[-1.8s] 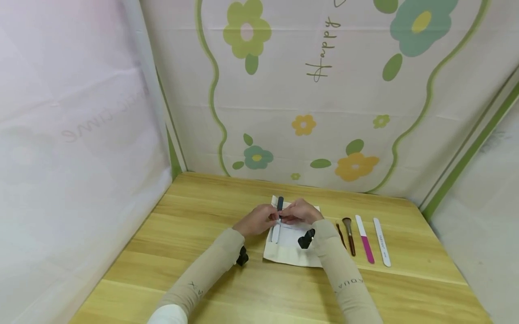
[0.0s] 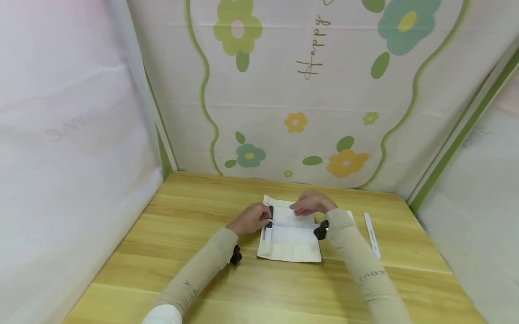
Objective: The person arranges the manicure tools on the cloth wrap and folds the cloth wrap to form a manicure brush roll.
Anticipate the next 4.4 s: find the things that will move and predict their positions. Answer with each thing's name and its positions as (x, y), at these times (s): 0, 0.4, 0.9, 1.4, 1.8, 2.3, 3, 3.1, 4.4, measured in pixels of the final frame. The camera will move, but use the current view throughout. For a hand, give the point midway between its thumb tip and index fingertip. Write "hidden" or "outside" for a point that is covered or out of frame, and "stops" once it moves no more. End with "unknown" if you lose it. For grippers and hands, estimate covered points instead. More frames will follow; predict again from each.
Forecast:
white nail file: (372, 235) (372, 235) (372, 235) (372, 234) (372, 234) (373, 233) (338, 214) (325, 209) (281, 206)
left hand: (270, 223) (279, 223) stops
right hand: (294, 211) (345, 213) (378, 232) (379, 235) (377, 233) (378, 233) (340, 214) (327, 209) (282, 204)

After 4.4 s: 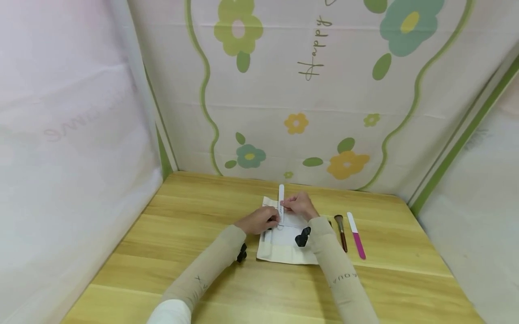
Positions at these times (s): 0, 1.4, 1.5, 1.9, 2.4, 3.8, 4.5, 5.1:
white nail file: (281, 207) (280, 220) (280, 220) (280, 221) (278, 228) (274, 237) stops
left hand: (278, 225) (278, 225) (278, 225) (279, 225) (278, 225) (286, 227) stops
right hand: (282, 206) (283, 206) (283, 205) (284, 205) (282, 215) (359, 219) (358, 230) (358, 231)

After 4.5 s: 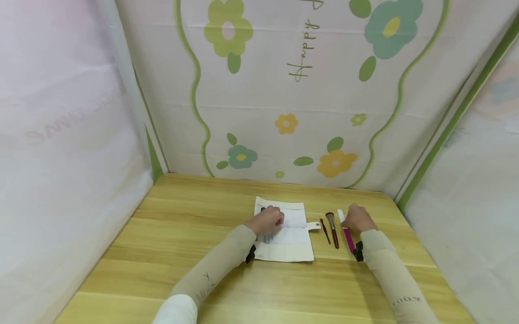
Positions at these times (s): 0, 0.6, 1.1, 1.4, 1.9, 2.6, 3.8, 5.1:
pink and white nail file: (347, 231) (346, 229) (336, 209) (311, 199) (285, 197) (283, 215) (282, 222) (282, 236)
right hand: (348, 226) (348, 227) (336, 207) (310, 195) (287, 193) (284, 210) (285, 209) (316, 211)

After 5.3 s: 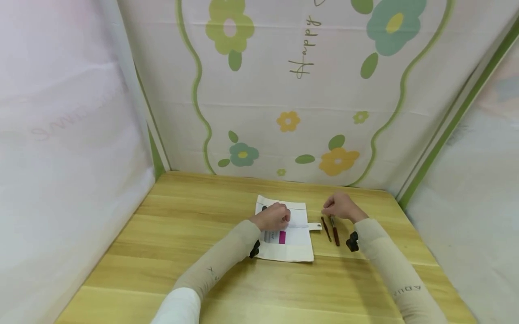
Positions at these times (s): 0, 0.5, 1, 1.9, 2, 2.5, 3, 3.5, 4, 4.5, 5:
thin brown manicure tool: (326, 229) (326, 229) (326, 228) (307, 202) (302, 201) (291, 213) (291, 225) (291, 232) stops
fluffy brush with dark red handle: (334, 229) (334, 229) (334, 229) (334, 229) (334, 229) (334, 229) (334, 229) (334, 229) (334, 229) (334, 229) (346, 226)
right hand: (324, 213) (328, 219) (324, 219) (308, 190) (305, 190) (292, 202) (292, 213) (293, 218) (322, 211) (337, 218) (335, 224)

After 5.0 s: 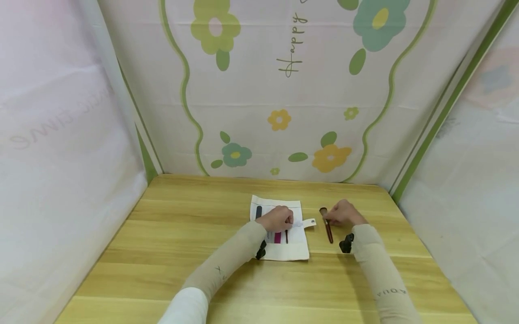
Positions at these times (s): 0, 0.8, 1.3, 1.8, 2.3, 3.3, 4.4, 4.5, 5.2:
fluffy brush with dark red handle: (328, 225) (314, 202) (293, 202) (286, 212) (283, 223) (289, 230) (286, 217) stops
left hand: (292, 227) (290, 226) (290, 225) (289, 225) (289, 225) (288, 222) (256, 198) (255, 197) (243, 218)
right hand: (329, 221) (312, 196) (297, 194) (293, 207) (292, 216) (296, 211) (307, 256) (308, 252) (320, 207)

